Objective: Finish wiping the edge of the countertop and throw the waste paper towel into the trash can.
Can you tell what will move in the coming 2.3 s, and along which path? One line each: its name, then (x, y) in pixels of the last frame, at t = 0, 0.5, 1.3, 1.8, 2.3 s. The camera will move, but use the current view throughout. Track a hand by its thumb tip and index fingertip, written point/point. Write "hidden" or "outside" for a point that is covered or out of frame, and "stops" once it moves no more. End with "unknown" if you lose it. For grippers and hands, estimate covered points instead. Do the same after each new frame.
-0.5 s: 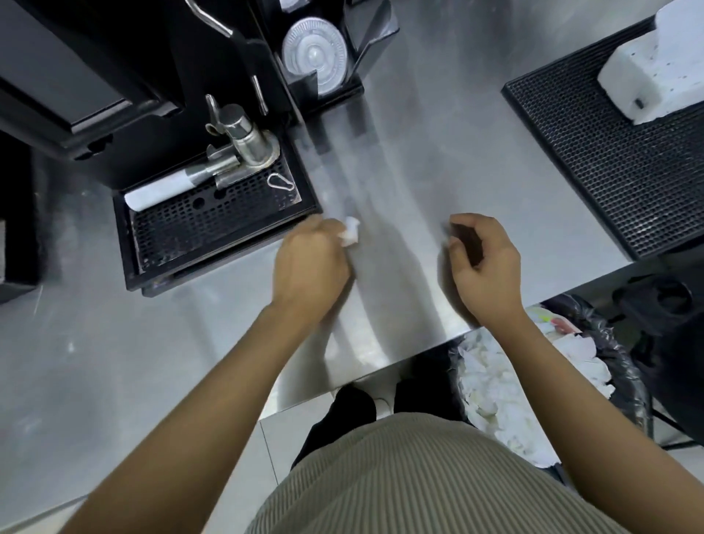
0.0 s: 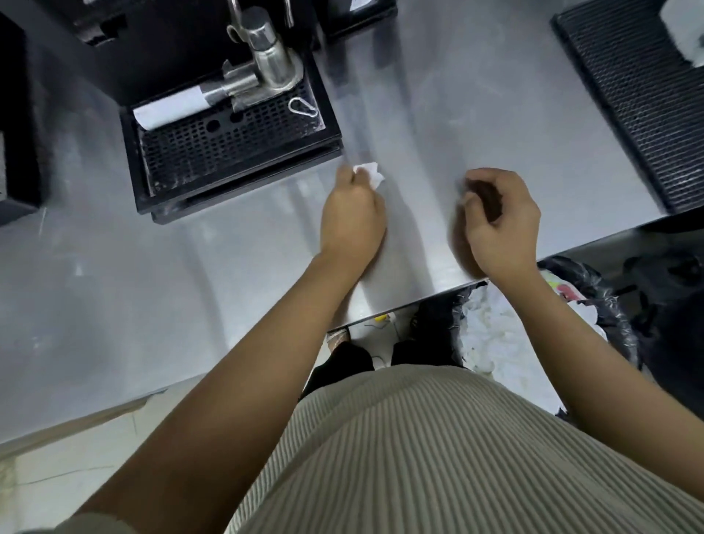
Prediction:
crumpled white paper towel: (370, 174) (379, 171) (429, 87) (620, 262) (493, 81)
left hand: (362, 188)/(361, 179) (367, 183)/(368, 178) (413, 94)/(419, 81) (595, 254)/(618, 250) (473, 92)/(484, 83)
right hand: (478, 199)/(474, 178) (514, 200)/(509, 182) (627, 304)/(622, 274) (678, 280)/(652, 279) (646, 302)/(644, 288)

